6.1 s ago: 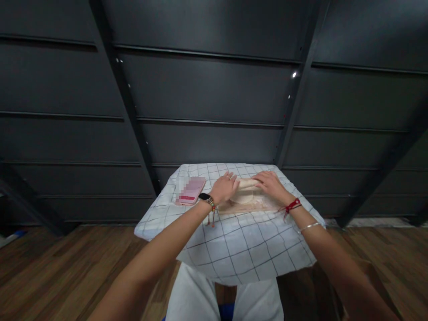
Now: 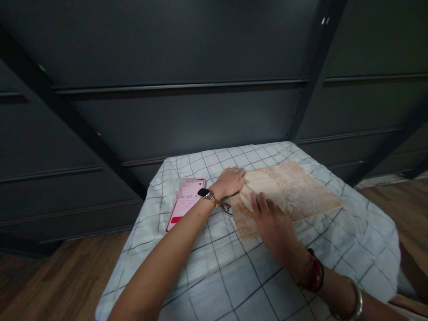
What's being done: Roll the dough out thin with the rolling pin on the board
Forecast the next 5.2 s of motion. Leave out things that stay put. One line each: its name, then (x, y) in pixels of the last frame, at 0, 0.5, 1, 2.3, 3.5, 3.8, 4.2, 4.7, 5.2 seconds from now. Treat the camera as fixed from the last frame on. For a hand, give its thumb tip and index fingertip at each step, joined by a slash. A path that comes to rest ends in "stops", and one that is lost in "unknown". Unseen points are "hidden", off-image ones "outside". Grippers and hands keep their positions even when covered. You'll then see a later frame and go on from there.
wooden rolling pin: (248, 194) (244, 195) (242, 195) (248, 198) (255, 183) (253, 184) (245, 187) (237, 191) (261, 181)
left hand: (243, 178)/(244, 177) (240, 178)/(242, 179) (245, 180)/(247, 179) (245, 179)/(248, 174) (247, 171)/(247, 169) (247, 170)/(247, 167) (240, 175)/(242, 177) (232, 177)/(234, 176) (252, 164)/(250, 169)
right hand: (260, 211)/(250, 195) (258, 217)/(245, 202) (255, 215)/(242, 204) (263, 223)/(252, 204) (262, 189)/(254, 180) (262, 192)/(257, 187) (252, 202)/(249, 187) (248, 213)/(234, 204) (286, 199)/(268, 190)

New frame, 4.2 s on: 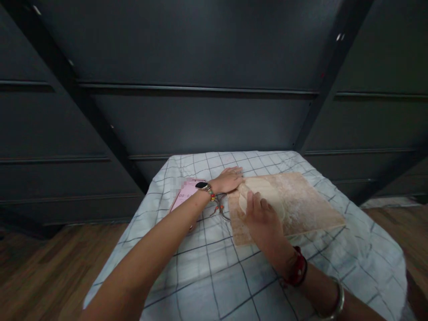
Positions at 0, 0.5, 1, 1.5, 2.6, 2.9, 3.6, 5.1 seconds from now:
wooden rolling pin: (245, 193) (237, 196) (262, 188) (267, 193) (273, 191) (273, 190) (275, 189) (276, 181)
left hand: (242, 180)/(243, 182) (234, 182)/(235, 180) (255, 170)/(253, 176) (263, 175)/(264, 171) (268, 165)/(269, 166) (269, 164)/(269, 166) (270, 162)/(270, 166) unknown
right hand: (251, 209)/(249, 193) (246, 220)/(232, 209) (286, 210)/(269, 198) (281, 209)/(274, 194) (284, 202)/(274, 185) (284, 198)/(273, 183) (288, 192)/(274, 183) (283, 184)/(275, 179)

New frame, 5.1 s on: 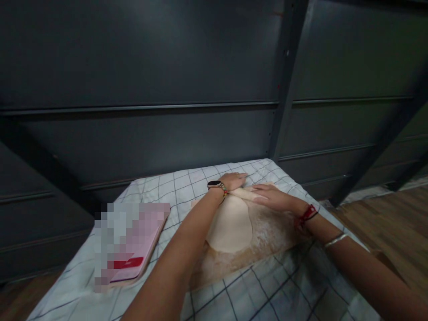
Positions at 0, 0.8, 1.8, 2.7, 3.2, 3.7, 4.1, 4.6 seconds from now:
wooden rolling pin: (248, 196) (230, 212) (230, 207) (226, 194) (224, 191) (227, 199) (231, 215) (226, 199)
right hand: (255, 199)/(247, 194) (240, 211)/(238, 199) (237, 203)/(231, 196) (226, 181)/(225, 185) unknown

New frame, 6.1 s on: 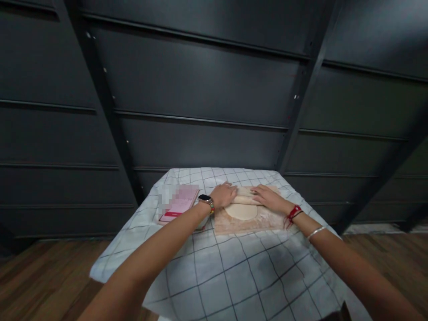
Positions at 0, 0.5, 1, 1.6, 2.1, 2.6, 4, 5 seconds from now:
wooden rolling pin: (244, 201) (243, 197) (249, 203) (255, 211) (248, 192) (240, 201) (254, 214) (233, 197)
left hand: (236, 193)/(236, 193) (236, 191)/(235, 186) (238, 198)/(237, 200) (248, 227)/(243, 208) (241, 189)/(238, 189) (233, 191)/(233, 190) (253, 227)/(248, 207) (225, 192)/(226, 191)
right hand: (252, 197)/(249, 191) (250, 187)/(249, 183) (256, 195)/(250, 190) (264, 210)/(261, 208) (255, 191)/(253, 192) (241, 186)/(238, 183) (265, 208)/(258, 202) (243, 194)/(243, 195)

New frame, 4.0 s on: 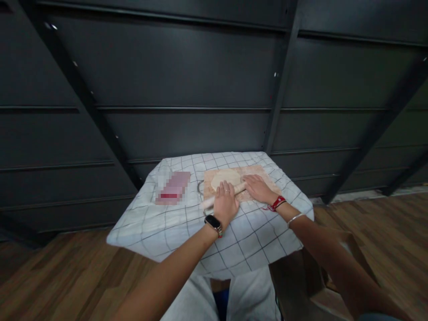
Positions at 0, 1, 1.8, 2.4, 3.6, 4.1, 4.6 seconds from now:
wooden rolling pin: (236, 190) (219, 179) (218, 185) (218, 190) (229, 180) (223, 182) (215, 187)
left hand: (235, 200)/(231, 185) (211, 175)/(213, 174) (213, 183)/(215, 181) (211, 195)/(216, 186) unknown
right hand: (246, 185)/(241, 180) (227, 175)/(228, 176) (227, 179)/(225, 176) (227, 192)/(229, 184) (232, 176)/(232, 181) (226, 185)/(227, 180) (213, 203)/(211, 191)

